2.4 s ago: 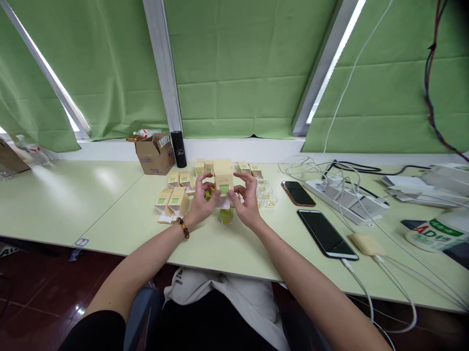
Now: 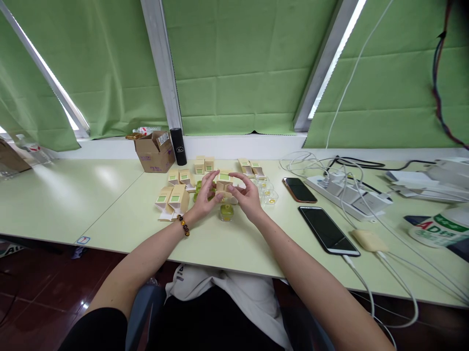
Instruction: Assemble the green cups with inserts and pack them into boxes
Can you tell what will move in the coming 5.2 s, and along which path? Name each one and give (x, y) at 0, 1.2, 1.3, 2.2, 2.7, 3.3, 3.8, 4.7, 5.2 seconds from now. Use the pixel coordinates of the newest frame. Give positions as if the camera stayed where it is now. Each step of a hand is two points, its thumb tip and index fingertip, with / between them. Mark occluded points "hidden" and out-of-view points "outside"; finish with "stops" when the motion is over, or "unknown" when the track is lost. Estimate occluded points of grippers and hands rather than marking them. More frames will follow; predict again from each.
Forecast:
small tan cardboard box with green label: (225, 184) (220, 180) (220, 180) (220, 178) (219, 173) (209, 177) (208, 178) (226, 198) (231, 206)
assembled green cup with clear cover: (226, 212) (226, 212) (226, 212) (226, 212) (226, 212) (226, 212) (227, 211) (237, 183) (241, 181)
left hand: (223, 194)/(220, 172) (219, 185)/(216, 176) (220, 186)/(216, 175) (221, 187)/(217, 175) (216, 183)/(215, 172) (214, 181)/(202, 170) (212, 182)/(203, 171) (228, 204)/(225, 186) (231, 213)/(229, 192)
right hand: (228, 185)/(229, 176) (223, 192)/(225, 179) (224, 191)/(225, 179) (225, 187)/(225, 177) (231, 188)/(227, 171) (230, 186)/(228, 185) (226, 218)/(224, 207) (238, 185)/(238, 177) (243, 180)/(243, 174)

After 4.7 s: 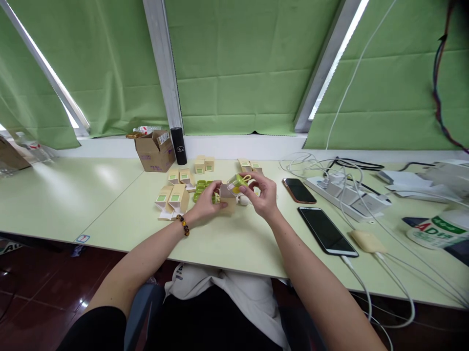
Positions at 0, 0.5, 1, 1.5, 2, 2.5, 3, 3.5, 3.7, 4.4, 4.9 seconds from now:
small tan cardboard box with green label: (226, 198) (231, 206) (232, 207) (228, 208) stops
assembled green cup with clear cover: (237, 183) (241, 181) (241, 181) (234, 185) (229, 192) (227, 198) (225, 202) stops
left hand: (227, 204)/(225, 185) (231, 213)/(229, 192) (229, 202)/(235, 198) (225, 198)/(228, 191) (219, 198)/(226, 188) (216, 200)/(227, 186) (216, 200)/(226, 185) (215, 201)/(227, 186) (215, 201)/(226, 185) (219, 198)/(226, 187) (222, 199)/(219, 188)
right hand: (238, 185)/(238, 177) (243, 180)/(243, 175) (243, 181)/(242, 175) (238, 186)/(236, 178) (228, 195)/(227, 186) (231, 202)/(229, 195) (229, 198)/(229, 201) (229, 201)/(227, 204) (228, 201)/(227, 205) (239, 198)/(236, 183) (233, 199)/(234, 183)

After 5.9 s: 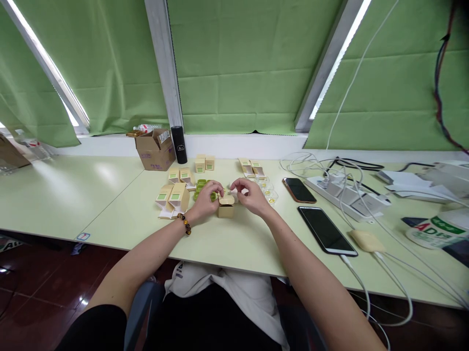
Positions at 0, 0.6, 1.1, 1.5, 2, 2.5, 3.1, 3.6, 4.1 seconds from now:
right hand: (237, 195)/(232, 191) (233, 199)/(230, 199) (232, 202)/(231, 201) (232, 204)/(231, 204) (233, 207)/(231, 206) (234, 209)/(232, 210) (235, 209)/(231, 202) (242, 202)/(235, 193) (242, 202)/(234, 192)

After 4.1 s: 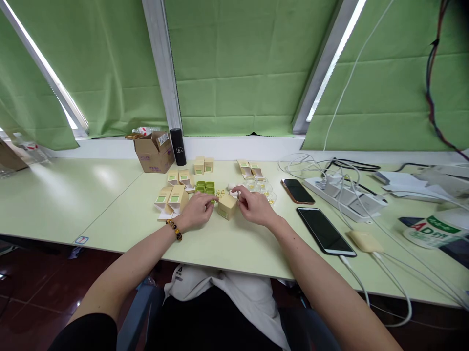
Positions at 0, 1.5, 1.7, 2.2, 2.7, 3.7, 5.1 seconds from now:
small tan cardboard box with green label: (226, 205) (216, 160) hidden hidden hidden hidden hidden
left hand: (213, 205)/(220, 202) (215, 166)/(221, 155) (211, 168)/(216, 162) (209, 175)/(213, 168) (219, 179)/(215, 174) (224, 178)/(218, 169) (210, 201)/(210, 208)
right hand: (242, 204)/(233, 193) (245, 192)/(244, 183) (244, 193)/(242, 184) (242, 194)/(240, 186) (240, 195)/(238, 187) (239, 196)/(236, 188) (233, 209)/(230, 211)

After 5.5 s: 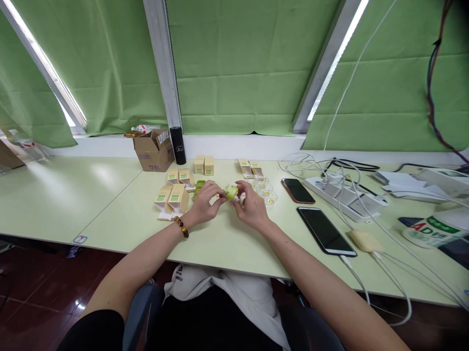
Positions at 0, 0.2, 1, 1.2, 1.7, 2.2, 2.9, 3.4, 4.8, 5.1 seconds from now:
green square plastic cup: (231, 192) (232, 195) (229, 194) (227, 196) (215, 181) (215, 181) (219, 186) (225, 192) (229, 199) (230, 200)
small pale yellow insert: hidden hidden hidden hidden hidden (222, 199) (230, 200) (237, 194) (228, 198) (229, 198)
left hand: (227, 197)/(224, 199) (227, 195)/(225, 197) (221, 198)/(230, 186) (224, 198)/(232, 189) (214, 183)/(217, 182) (213, 183)/(218, 181) (217, 187)/(223, 184) (224, 193)/(229, 187) (228, 201)/(234, 194) (229, 203)/(234, 197)
right hand: (234, 201)/(235, 184) (231, 201)/(232, 185) (229, 198)/(230, 189) (229, 198)/(230, 189) (230, 205)/(223, 205) (229, 207)/(222, 206) (230, 201)/(229, 194) (239, 191)/(241, 190) (231, 197)/(228, 200) (230, 198)/(228, 203)

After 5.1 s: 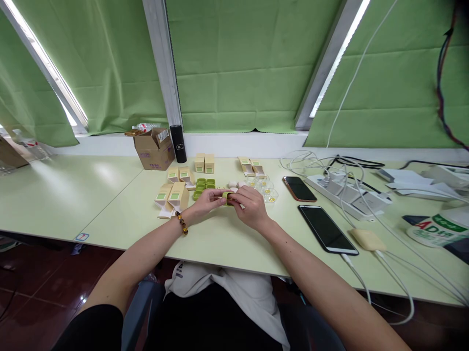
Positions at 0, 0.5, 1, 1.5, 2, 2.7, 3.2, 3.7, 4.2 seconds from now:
green square plastic cup: (229, 198) (225, 192) (229, 192) (229, 193) (230, 191) (234, 187) (229, 192) stops
left hand: (228, 201)/(234, 195) (226, 192)/(229, 186) (225, 190)/(224, 185) (224, 191)/(223, 194) (223, 189)/(221, 191) (218, 190)/(219, 182) (228, 197)/(228, 183) stops
right hand: (230, 196)/(228, 201) (234, 198)/(230, 189) (231, 197)/(230, 186) (230, 197)/(229, 186) (231, 196)/(230, 185) (235, 193)/(233, 180) (232, 196)/(229, 186) (232, 197)/(224, 192) (232, 197)/(225, 192)

